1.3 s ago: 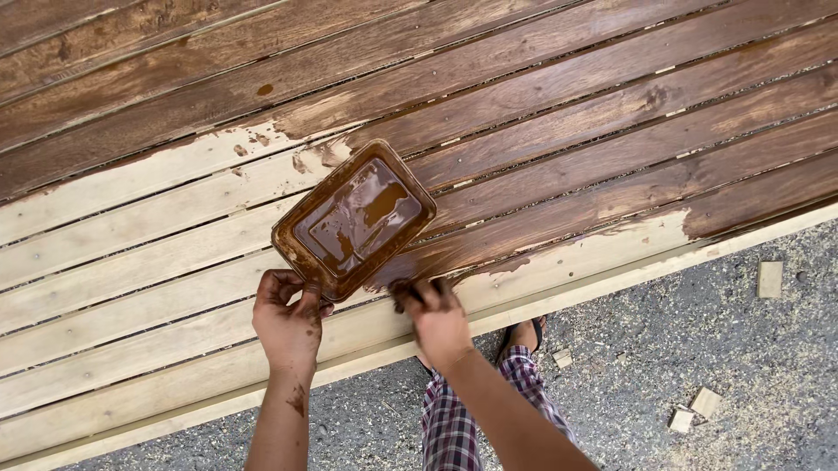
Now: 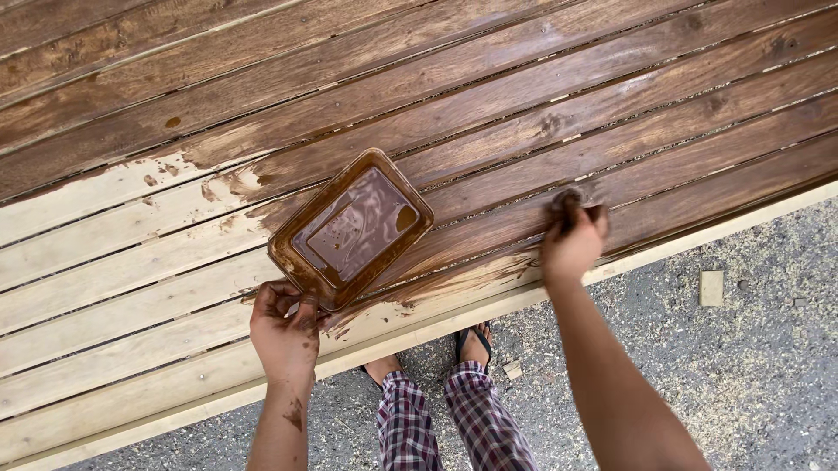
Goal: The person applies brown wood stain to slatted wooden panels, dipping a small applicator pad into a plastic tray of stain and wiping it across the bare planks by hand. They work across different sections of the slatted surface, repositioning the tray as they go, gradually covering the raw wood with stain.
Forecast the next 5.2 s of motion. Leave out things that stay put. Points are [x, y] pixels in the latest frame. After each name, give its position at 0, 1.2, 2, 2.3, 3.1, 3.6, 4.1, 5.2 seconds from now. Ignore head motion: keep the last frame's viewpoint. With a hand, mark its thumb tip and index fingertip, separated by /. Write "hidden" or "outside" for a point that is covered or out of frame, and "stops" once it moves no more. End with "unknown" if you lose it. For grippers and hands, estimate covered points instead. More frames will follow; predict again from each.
rectangular plastic stain tray: [351, 229] [349, 233] [380, 231] [394, 222] [440, 221] [458, 217] [458, 219] [392, 214]
small stain-soaked applicator pad: [564, 207] [479, 287] [456, 297] [605, 215] [602, 220] [531, 216] [569, 227] [592, 244]
left hand: [311, 292]/[302, 291] [322, 296]/[312, 298] [346, 288]/[338, 295] [359, 281]/[350, 286] [396, 275]/[386, 266] [410, 275]/[406, 259] [406, 277]/[401, 261] [354, 269]/[344, 272]
right hand: [554, 211]/[556, 191] [503, 311]/[467, 292] [478, 311]/[454, 294] [592, 224]/[587, 207] [587, 232]/[586, 217] [539, 230]/[528, 218] [575, 237]/[560, 225] [602, 271]/[588, 259]

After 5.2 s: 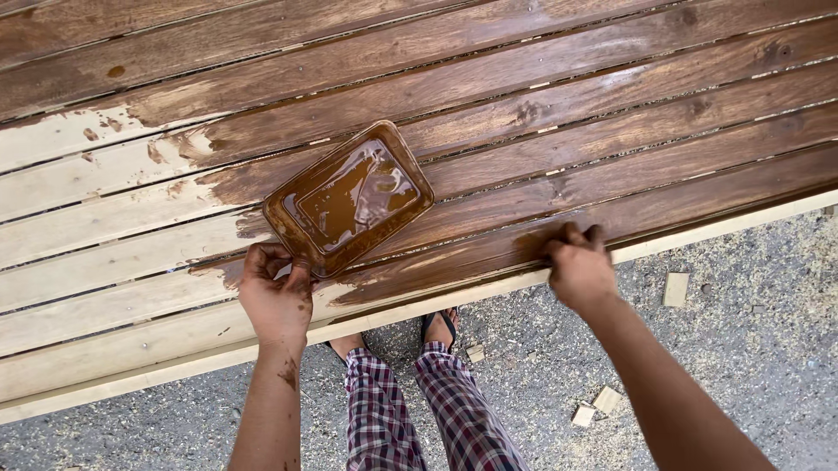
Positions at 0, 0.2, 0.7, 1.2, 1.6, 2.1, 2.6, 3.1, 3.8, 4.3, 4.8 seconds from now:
rectangular plastic stain tray: [348, 199] [357, 193] [390, 187] [381, 176] [345, 184] [271, 207] [233, 237] [163, 252] [78, 268] [98, 272] [144, 272]
small stain-soaked applicator pad: [555, 243] [411, 276] [591, 224] [345, 294] [500, 236] [330, 299] [354, 290] [383, 287] [183, 333] [277, 294] [176, 279]
left hand: [303, 254]/[292, 256] [315, 251]/[303, 250] [344, 242]/[331, 239] [334, 227]/[323, 226] [306, 245]/[293, 246] [238, 268]/[226, 274] [197, 298]/[187, 305] [127, 313]/[116, 321] [46, 340]/[31, 349] [64, 340]/[54, 345] [108, 331]/[97, 335]
right hand: [561, 272]/[550, 258] [434, 325]/[418, 293] [584, 228]/[585, 215] [373, 319]/[350, 290] [495, 250]/[482, 225] [356, 322]/[325, 306] [368, 317]/[346, 295] [391, 297]/[369, 286] [205, 355]/[166, 328] [270, 290]/[267, 262] [180, 297]/[152, 279]

